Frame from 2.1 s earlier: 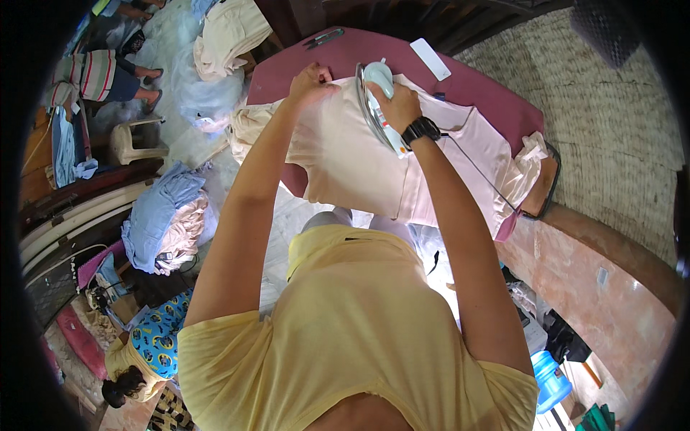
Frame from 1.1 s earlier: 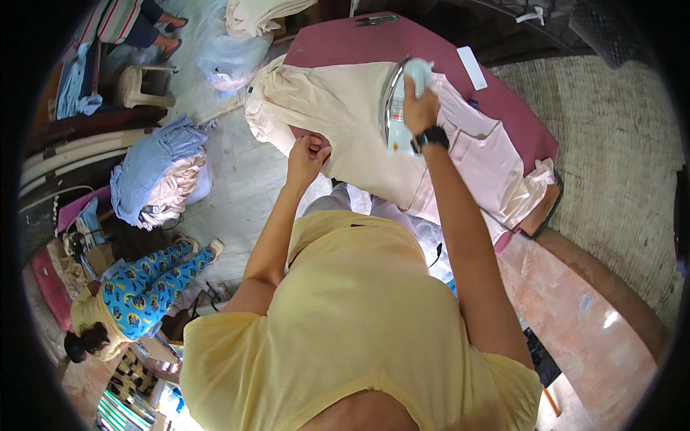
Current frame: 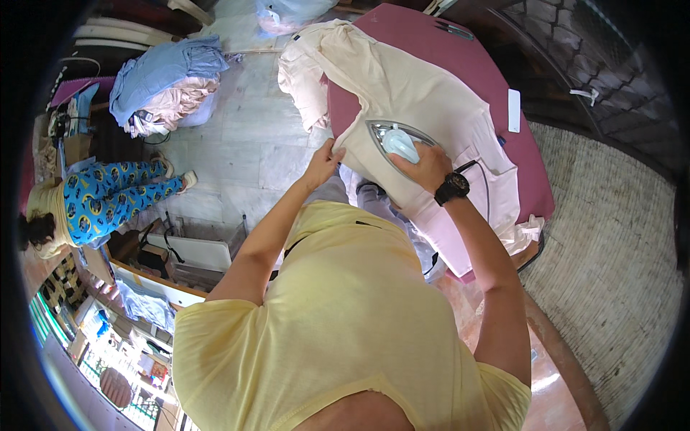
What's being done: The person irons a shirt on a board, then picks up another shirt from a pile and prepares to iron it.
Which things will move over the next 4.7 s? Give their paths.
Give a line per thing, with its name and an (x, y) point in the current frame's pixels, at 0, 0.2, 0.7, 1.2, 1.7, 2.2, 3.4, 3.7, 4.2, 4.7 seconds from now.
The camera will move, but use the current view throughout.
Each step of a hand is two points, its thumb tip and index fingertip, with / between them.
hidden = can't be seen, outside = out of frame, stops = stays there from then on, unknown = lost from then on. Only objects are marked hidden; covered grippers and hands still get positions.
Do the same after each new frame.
white and light blue steam iron: (401, 145) (404, 146) (389, 141) (426, 145) (464, 107) (469, 141) (515, 177) (515, 173) (517, 180) (513, 164)
pale pink satin shirt: (415, 140) (412, 139) (428, 142) (428, 142) (428, 142) (430, 160) (480, 198) (480, 198) (463, 192) (463, 191)
left hand: (342, 149)/(341, 143) (334, 146)/(334, 146) (320, 100)/(316, 97) (388, 56)/(393, 48) (431, 66)/(444, 64) (473, 95)/(471, 87) (491, 114)/(498, 109) (472, 155)/(485, 140) (471, 98)/(469, 85) (471, 95)/(464, 87)
right hand: (391, 159)/(410, 151) (395, 158)/(414, 152) (376, 154)/(394, 145) (423, 131)/(429, 144) (471, 91)/(463, 104) (467, 130)/(463, 147) (524, 167)/(520, 171) (527, 162)/(522, 168) (513, 177)/(519, 172) (509, 164)/(519, 159)

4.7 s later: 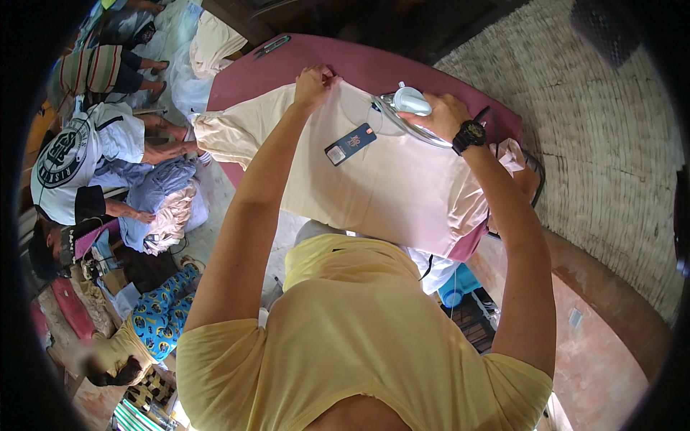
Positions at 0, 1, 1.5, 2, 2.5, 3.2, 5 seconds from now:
white and light blue steam iron: (413, 112) (380, 85) (371, 87) (423, 142) (403, 151) (424, 214) (525, 215)
pale pink satin shirt: (372, 178) (364, 169) (368, 170) (356, 171) (355, 172) (355, 176) (351, 189)
left hand: (341, 80)/(330, 78) (329, 66)/(332, 69) (327, 67)/(329, 70) (334, 64)/(332, 64) (332, 62)/(327, 61) (341, 65)/(331, 69) (257, 176)/(247, 174)
right hand: (402, 117)/(422, 101) (374, 94)/(388, 74) (366, 92)/(378, 72) (415, 130)/(437, 133) (393, 148)/(416, 152) (428, 200)/(440, 213) (443, 243)/(442, 244)

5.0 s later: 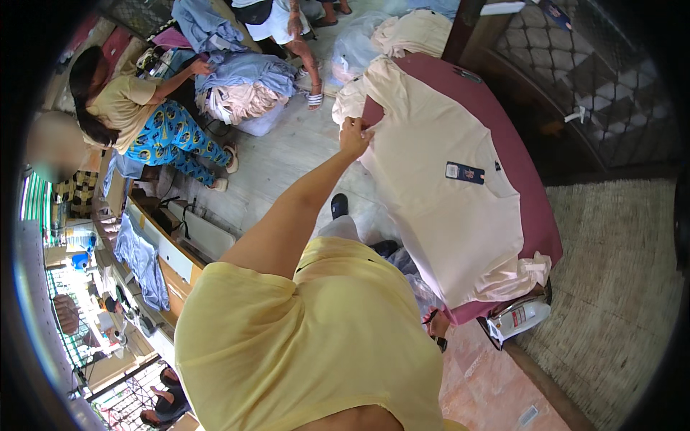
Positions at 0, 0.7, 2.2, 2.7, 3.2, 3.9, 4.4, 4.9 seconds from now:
pale pink satin shirt: (437, 199) (432, 188) outside outside (381, 14) (417, 15) (411, 34) (411, 34)
left hand: (371, 134)/(365, 126) (373, 133)/(371, 138) outside outside outside (359, 8)/(362, 7) (344, 77)/(346, 68) (330, 118)/(336, 109)
right hand: (438, 310)/(436, 311) (475, 321)/(482, 322) outside outside outside (470, 37)/(475, 40) (411, 57)/(416, 60) (308, 121)/(311, 127)

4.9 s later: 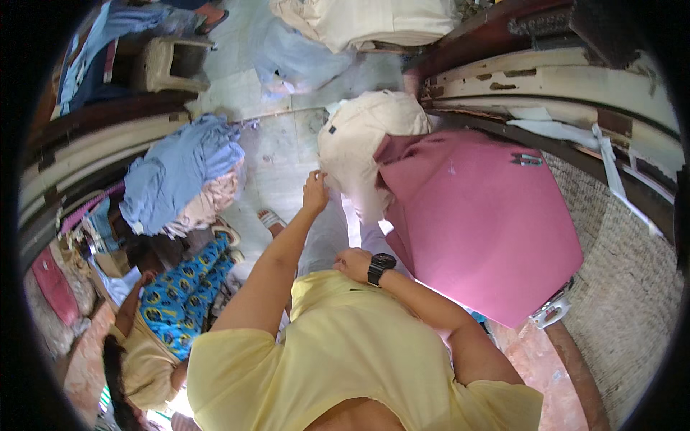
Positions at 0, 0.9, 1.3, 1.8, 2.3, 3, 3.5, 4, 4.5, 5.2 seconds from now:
wrinkled pale pink satin shirt: (361, 140) (359, 162) (369, 172) (406, 391) outside (519, 206) (531, 218) (527, 241) (522, 246) (527, 247)
left hand: (327, 190)/(326, 174) (350, 188)/(348, 187) (349, 184)/(349, 180) outside/(425, 416) outside (504, 269)/(524, 259) (522, 283)/(535, 280) (503, 278)/(511, 269) (475, 312)/(479, 309) (409, 305)/(406, 290)
right hand: (337, 265)/(340, 260) (360, 270)/(364, 264) (387, 253)/(394, 240) (395, 279)/(423, 245) (487, 373)/(486, 360) (533, 276)/(542, 272) (541, 277)/(545, 275) (526, 292)/(536, 286) (539, 285)/(545, 282) (487, 288)/(501, 282)

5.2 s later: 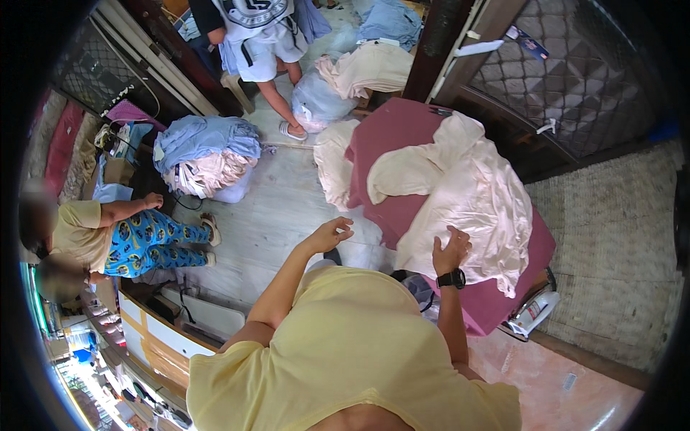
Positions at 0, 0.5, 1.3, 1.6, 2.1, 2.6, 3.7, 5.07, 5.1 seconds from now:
left hand: (352, 234)/(352, 224) (321, 206)/(321, 203) (313, 148)/(316, 140) (328, 124)/(334, 115) (345, 106)/(350, 95) (340, 88)/(342, 84) (346, 86)/(345, 84) (351, 86)/(353, 82) (352, 87)/(353, 83)
right hand: (439, 241)/(451, 227) (396, 206)/(406, 192) (394, 121)/(402, 119) (398, 126)/(407, 123) (401, 127)/(410, 130) stops

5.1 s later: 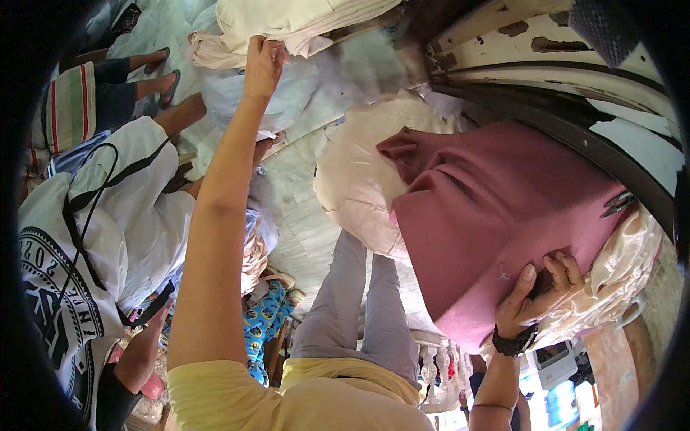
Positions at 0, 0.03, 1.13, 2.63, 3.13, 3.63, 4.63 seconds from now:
left hand: (283, 51)/(279, 43) (286, 52)/(283, 44) (288, 50)/(278, 42) (278, 65)/(272, 57) (361, 253)/(362, 239) (502, 365)/(511, 365) (568, 327)/(574, 324)
right hand: (532, 268)/(550, 257) (532, 267)/(550, 257) (530, 265)/(552, 253) (515, 253)/(535, 248) (499, 299)/(527, 285) (537, 340)/(541, 337) (583, 299)/(590, 294)

